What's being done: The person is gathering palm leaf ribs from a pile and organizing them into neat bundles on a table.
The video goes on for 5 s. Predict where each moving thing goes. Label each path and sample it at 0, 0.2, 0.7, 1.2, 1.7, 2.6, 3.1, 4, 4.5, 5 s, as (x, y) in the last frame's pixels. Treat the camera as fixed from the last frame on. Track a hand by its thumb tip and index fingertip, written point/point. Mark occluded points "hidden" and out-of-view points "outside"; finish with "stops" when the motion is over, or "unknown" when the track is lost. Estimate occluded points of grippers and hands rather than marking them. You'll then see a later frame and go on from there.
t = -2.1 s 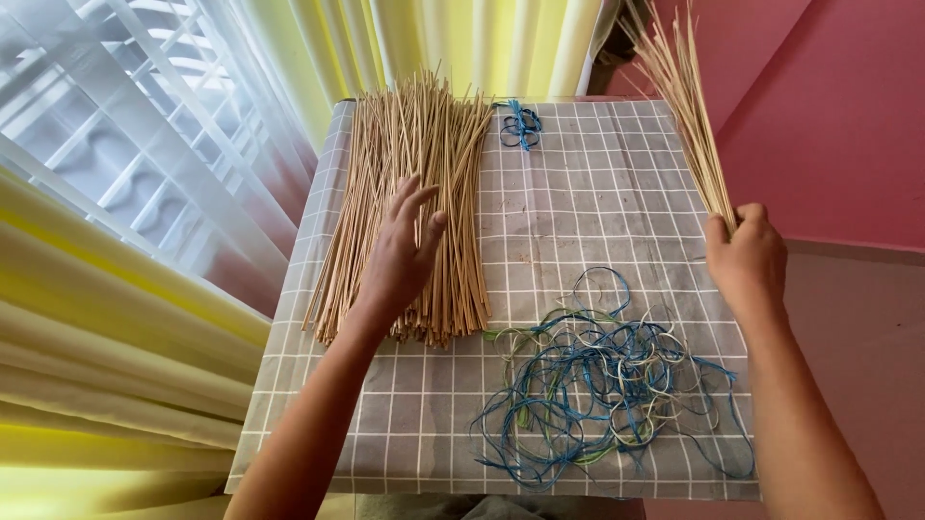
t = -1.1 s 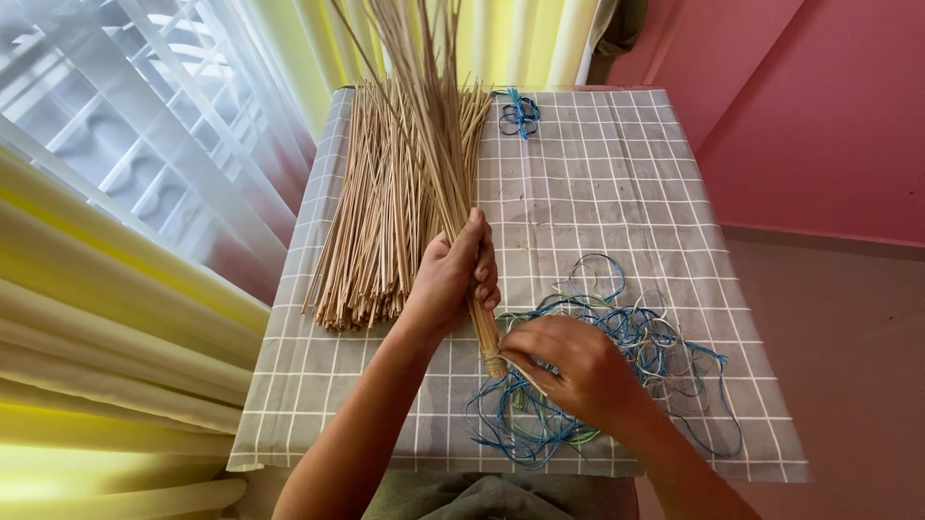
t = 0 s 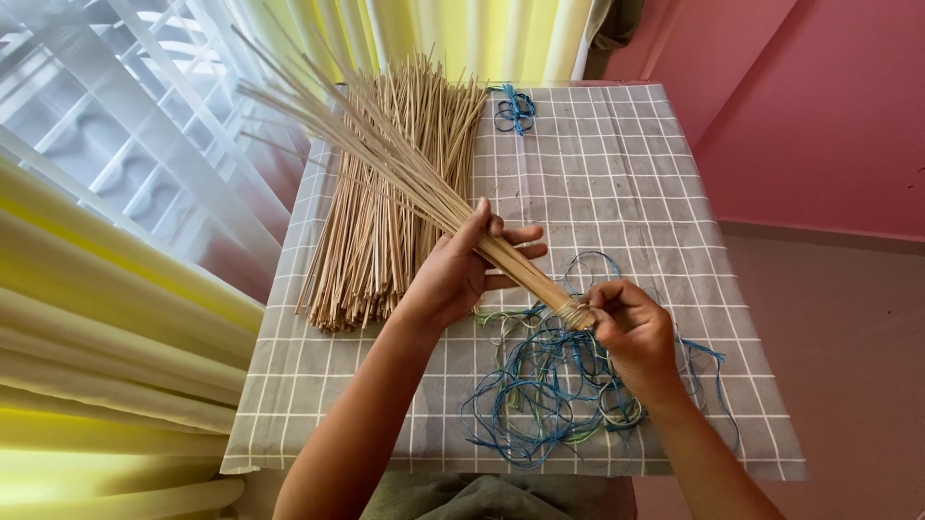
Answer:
thick bundle of palm leaf ribs: (431, 199) (436, 206) (377, 190) (382, 191) (393, 218) (348, 202) (334, 221) (347, 180) (341, 222) (307, 217)
pale binding string: (575, 312) (590, 310) (606, 308) (578, 321) (588, 304) (562, 305) (579, 316) (568, 335) (568, 292) (528, 272)
left hand: (483, 200)/(495, 234) (497, 206)/(509, 235) (493, 221)/(504, 251) (503, 239)/(515, 264) (471, 220)/(488, 245) (456, 226)/(473, 252) (447, 224)/(468, 245) (496, 252)/(511, 280) (450, 231)/(473, 249) (425, 223)/(449, 241)
right hand: (593, 316)/(598, 313) (605, 309)/(614, 306) (662, 304)/(662, 302) (583, 330)/(578, 301) (627, 297)/(581, 297) (724, 330)/(728, 276) (602, 332)/(592, 326) (577, 342)/(580, 332) (587, 332)/(560, 310) (709, 308)/(684, 295)

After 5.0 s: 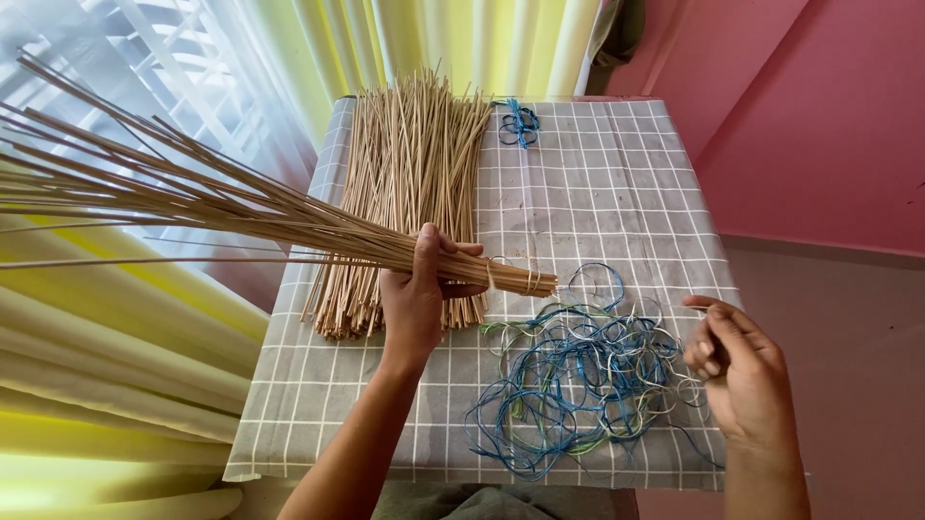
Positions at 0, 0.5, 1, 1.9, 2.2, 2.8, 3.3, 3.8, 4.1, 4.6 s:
thick bundle of palm leaf ribs: (318, 225) (367, 218) (366, 212) (397, 178) (388, 177) (392, 185) (393, 192) hidden hidden hidden
pale binding string: (532, 282) (576, 323) (615, 332) hidden hidden hidden hidden hidden hidden hidden
left hand: (433, 232)/(456, 250) (493, 253)/(511, 279) (488, 245)/(509, 271) (411, 236)/(392, 266) (396, 212)/(381, 228) (399, 213)/(389, 214) (412, 197)/(386, 215) (400, 218)/(394, 191) (401, 217)/(392, 184) (402, 208)/(394, 186)
right hand: (711, 318)/(686, 306) (667, 326)/(658, 290) (592, 343)/(585, 302) (655, 382)/(657, 307) (676, 376)/(657, 322) (644, 368)/(626, 318) (505, 277)/(491, 253) (397, 202)/(400, 174) (408, 216)/(415, 188) (417, 214)/(422, 183)

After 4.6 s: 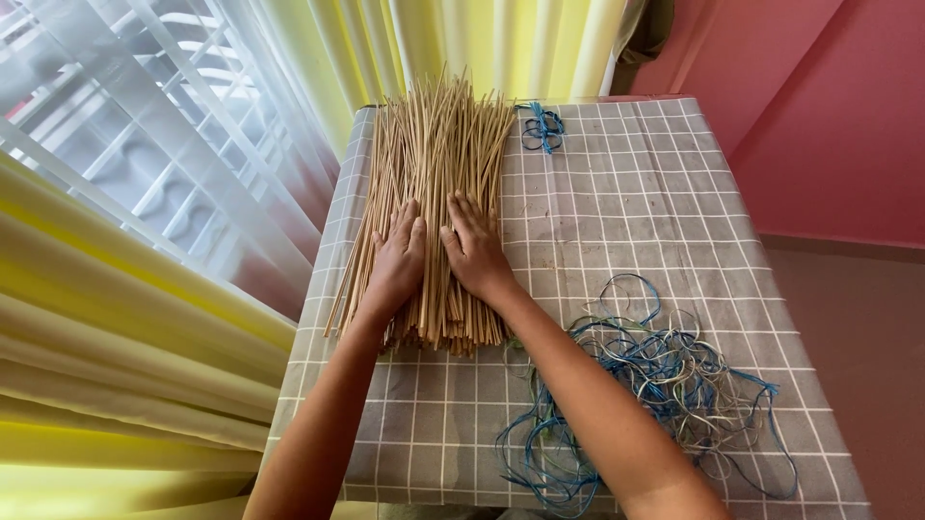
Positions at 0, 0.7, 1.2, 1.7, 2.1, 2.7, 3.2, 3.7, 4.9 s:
small bunch of palm leaf ribs: hidden (514, 229) (509, 232) (512, 236) (515, 229) (587, 209) (554, 211) (552, 217) (544, 239)
left hand: (425, 222)/(417, 198) (342, 233)/(351, 222) (361, 239)/(351, 223) (414, 282)/(424, 255) (469, 338)/(481, 312) outside/(521, 445) (515, 504)/(499, 433) (513, 506)/(497, 435) (470, 375)/(476, 350)
right hand: (441, 227)/(445, 195) (480, 204)/(490, 187) (490, 209)/(493, 205) (503, 260)/(518, 260) (510, 262)/(526, 266) (594, 240)/(593, 252) (556, 260)/(541, 262) (553, 256)/(540, 259) (555, 261)/(530, 247)

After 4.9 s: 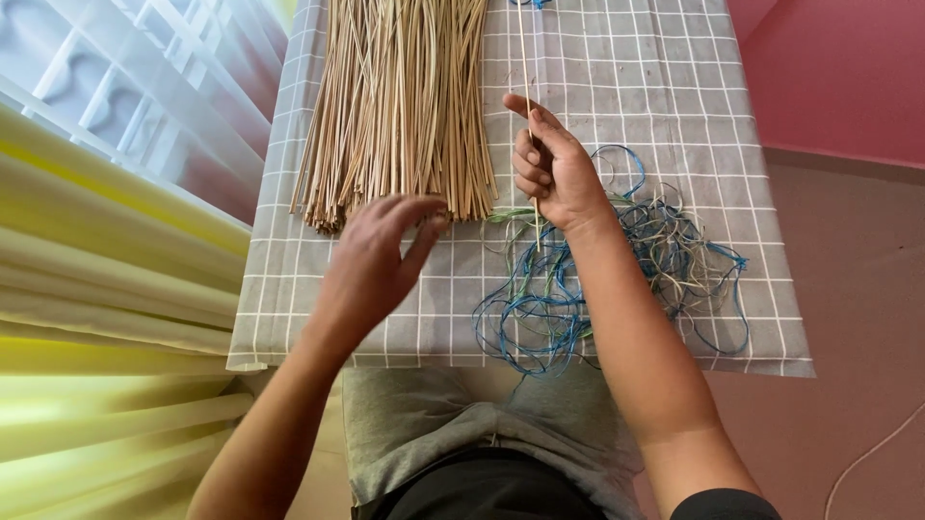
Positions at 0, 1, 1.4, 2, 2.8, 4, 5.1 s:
left hand: (442, 231)/(448, 208) (406, 115)/(405, 114) (393, 110)/(390, 115) (390, 122)/(386, 122) (399, 121)/(390, 130) (512, 162)/(506, 172) (370, 108)/(362, 116)
right hand: (536, 111)/(509, 97) (526, 127)/(504, 113) (525, 129)/(502, 116) (524, 131)/(501, 119) (535, 120)/(513, 108) (522, 136)/(497, 139) (532, 126)/(519, 137)

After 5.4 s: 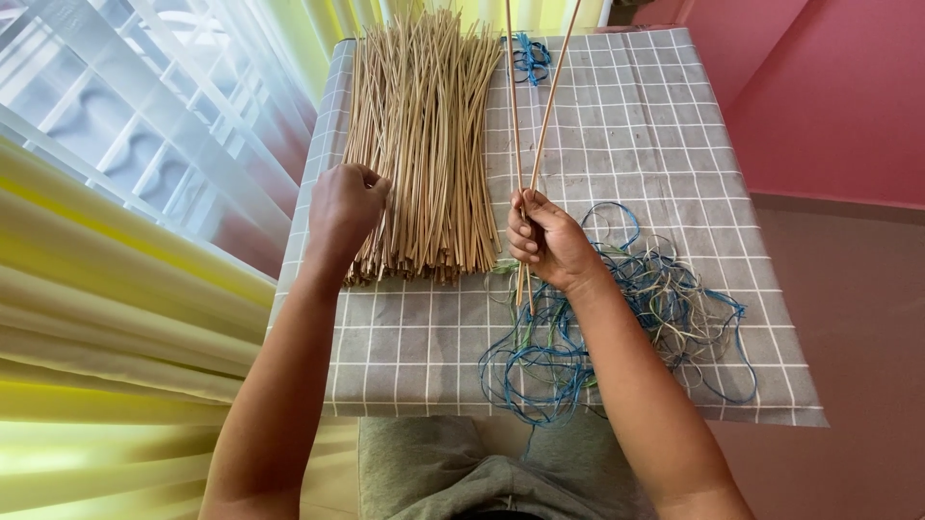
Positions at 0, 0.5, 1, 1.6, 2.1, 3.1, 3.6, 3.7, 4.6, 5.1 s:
small bunch of palm leaf ribs: (528, 159) (532, 158) (545, 145) (551, 151) (544, 150) (515, 155) (550, 150) (554, 150) (525, 170) (528, 184)
left hand: (387, 184)/(384, 194) (399, 172)/(397, 175) (512, 224)/(510, 224) (381, 174)/(373, 182) (389, 178)/(380, 186) (494, 205)/(490, 216) (414, 189)/(400, 196) (410, 185)/(398, 194) (489, 221)/(490, 229) (489, 229)/(489, 236)
right hand: (528, 192)/(516, 202) (533, 190)/(519, 201) (529, 188)/(500, 188) (537, 187)/(528, 207) (535, 188)/(525, 205) (503, 216)/(490, 223) (528, 197)/(517, 199) (527, 195)/(514, 190) (518, 196)/(486, 200) (517, 201)/(504, 218)

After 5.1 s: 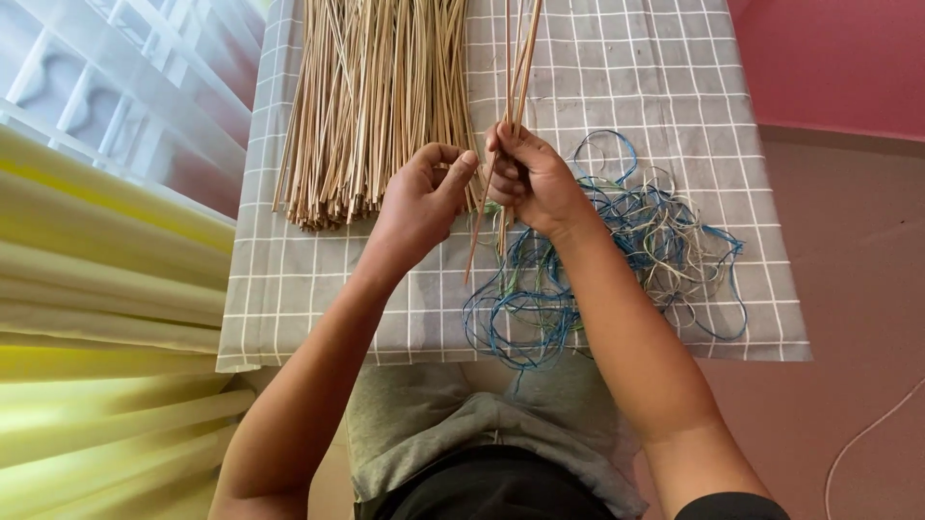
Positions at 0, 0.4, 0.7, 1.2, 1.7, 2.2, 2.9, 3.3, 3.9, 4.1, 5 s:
small bunch of palm leaf ribs: (516, 101) (517, 98) (515, 96) (519, 95) (521, 94) (520, 90) (522, 97) (521, 100) (515, 104) (529, 112) (561, 71)
left hand: (471, 156)/(471, 165) (445, 147)/(448, 152) (426, 150)/(432, 153) (358, 108)/(355, 117) (347, 102)/(344, 117) (367, 115)/(363, 119) (410, 150)/(395, 163) (440, 151)/(443, 168) (502, 155)/(497, 137) (508, 146)/(492, 150) (391, 118)/(377, 129)
right hand: (503, 122)/(488, 143) (505, 120)/(490, 140) (504, 119)/(490, 141) (505, 122)/(495, 142) (507, 118)/(496, 140) (509, 114)/(495, 134) (512, 115)/(498, 136) (511, 114)/(499, 138) (515, 117)/(472, 131) (511, 119)/(488, 132) (550, 94)/(522, 119)

